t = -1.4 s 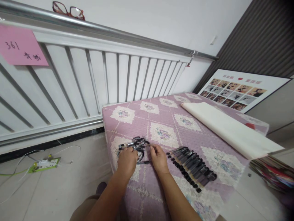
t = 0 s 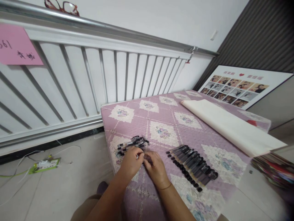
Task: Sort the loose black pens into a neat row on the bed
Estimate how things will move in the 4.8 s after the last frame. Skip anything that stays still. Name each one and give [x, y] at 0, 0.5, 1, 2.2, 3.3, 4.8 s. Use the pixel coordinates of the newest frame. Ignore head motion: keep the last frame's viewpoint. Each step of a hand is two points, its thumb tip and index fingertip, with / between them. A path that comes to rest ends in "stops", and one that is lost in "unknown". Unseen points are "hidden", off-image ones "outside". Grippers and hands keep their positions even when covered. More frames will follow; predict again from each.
small silver pen tip: [144, 154] [156, 152] [154, 161] [153, 163] [153, 162] [148, 157]
left hand: [142, 154]/[144, 156] [145, 161]/[145, 158] [144, 162]/[146, 161] [144, 163]/[144, 163] [144, 162]/[146, 163] [140, 159]/[143, 158]
right hand: [144, 159]/[142, 155] [156, 153]/[155, 151] [155, 161]/[153, 159] [152, 163]/[150, 163] [152, 163]/[150, 161] [154, 161]/[153, 166]

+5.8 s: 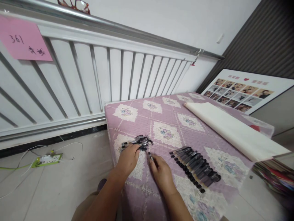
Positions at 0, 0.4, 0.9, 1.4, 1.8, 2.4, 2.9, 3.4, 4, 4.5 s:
black gel pen: [140, 148] [147, 159] [149, 160] [152, 159] [156, 159] [203, 169] [204, 171] hidden hidden hidden
black gel pen: hidden hidden hidden hidden hidden hidden hidden [135, 146] [143, 154] [145, 156]
clear and black pen cap: [150, 156] [167, 157] [159, 159] [161, 159] [167, 159] [215, 166] [214, 166] hidden hidden hidden
small silver pen tip: hidden hidden hidden hidden hidden hidden hidden hidden [152, 142] [155, 148]
left hand: [138, 150]/[141, 147] [146, 160]/[149, 161] [148, 162]/[152, 162] [147, 160]/[149, 161] [151, 162]/[153, 162] [154, 162]/[156, 160] [144, 152]/[145, 151] [136, 150]/[138, 150] [141, 155]/[140, 155] [143, 157]/[143, 157]
right hand: [151, 159]/[150, 156] [165, 157]/[167, 153] [155, 160]/[157, 154] [161, 158]/[159, 157] [163, 158]/[164, 153] [212, 163]/[211, 159] [209, 163]/[207, 162] [189, 158]/[186, 154] [154, 144]/[153, 141] [159, 151]/[158, 152]

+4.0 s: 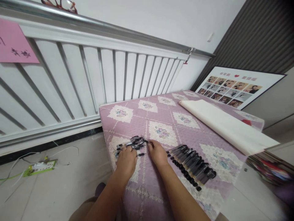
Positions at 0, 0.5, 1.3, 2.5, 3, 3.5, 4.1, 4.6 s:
black gel pen: [138, 155] [141, 157] [145, 161] stops
small silver pen tip: [148, 142] [150, 148] [155, 162] [155, 163] [155, 164] [153, 164] hidden hidden
left hand: [136, 157]/[136, 156] [138, 158]/[138, 158] [142, 162]/[147, 161] [142, 162]/[147, 162] stops
right hand: [150, 144]/[148, 141] [154, 151]/[154, 152] [154, 162]/[155, 161] [153, 165]/[152, 162] [153, 165]/[152, 163] stops

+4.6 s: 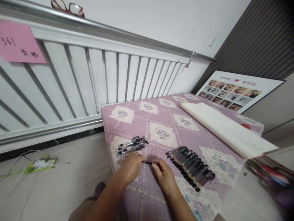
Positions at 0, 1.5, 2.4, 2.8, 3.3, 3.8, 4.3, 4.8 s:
black gel pen: [145, 162] [136, 151] [137, 152] [138, 154] [139, 155] [143, 158] [147, 161] [161, 178]
clear and black pen cap: [146, 142] [146, 142] [153, 151] [154, 156] [154, 156] [149, 159] [153, 159] [170, 166]
left hand: [142, 162]/[146, 164] [134, 153]/[137, 151] [136, 153]/[138, 152] [136, 155]/[139, 154] [137, 156]/[140, 155] [142, 159]/[143, 159] [145, 164]/[148, 163] [151, 164]/[153, 161]
right hand: [153, 164]/[152, 164] [151, 150]/[149, 148] [153, 153]/[153, 151] [157, 156]/[155, 152] [158, 157]/[156, 152] [152, 159]/[150, 155] [154, 159]/[154, 152] [172, 162]/[172, 158]

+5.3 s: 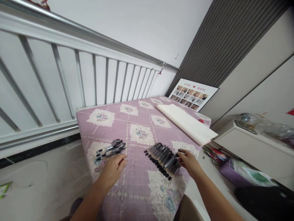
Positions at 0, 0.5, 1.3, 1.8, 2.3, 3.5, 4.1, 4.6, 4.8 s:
left hand: [125, 160]/[128, 157] [113, 152]/[115, 150] [114, 158]/[114, 156] [114, 159]/[114, 159] stops
right hand: [177, 152]/[177, 150] [175, 149]/[174, 147] [127, 149]/[124, 146] [123, 149]/[123, 153] [116, 149]/[113, 149] [114, 150]/[112, 148] [116, 148]/[114, 147] stops

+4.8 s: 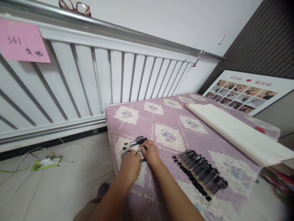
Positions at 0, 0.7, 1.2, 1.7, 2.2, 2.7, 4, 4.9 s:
black gel pen: [142, 160] [145, 159] [147, 160] [147, 160] [147, 162] [146, 162] [147, 163] [140, 152]
small silver pen tip: hidden [160, 154] [158, 157] [155, 159] [154, 162] hidden hidden hidden
left hand: [140, 162]/[140, 160] [143, 160]/[144, 161] [145, 162]/[147, 163] [146, 161]/[148, 163] [144, 162]/[147, 162] [144, 163]/[146, 163] [145, 164]/[147, 164] [140, 155]/[142, 156]
right hand: [141, 147]/[140, 148] [160, 158]/[160, 154] [160, 158]/[158, 155] [156, 160]/[154, 157] [154, 162]/[152, 160] [153, 162]/[153, 165] [153, 162]/[154, 169] [152, 149]/[147, 145]

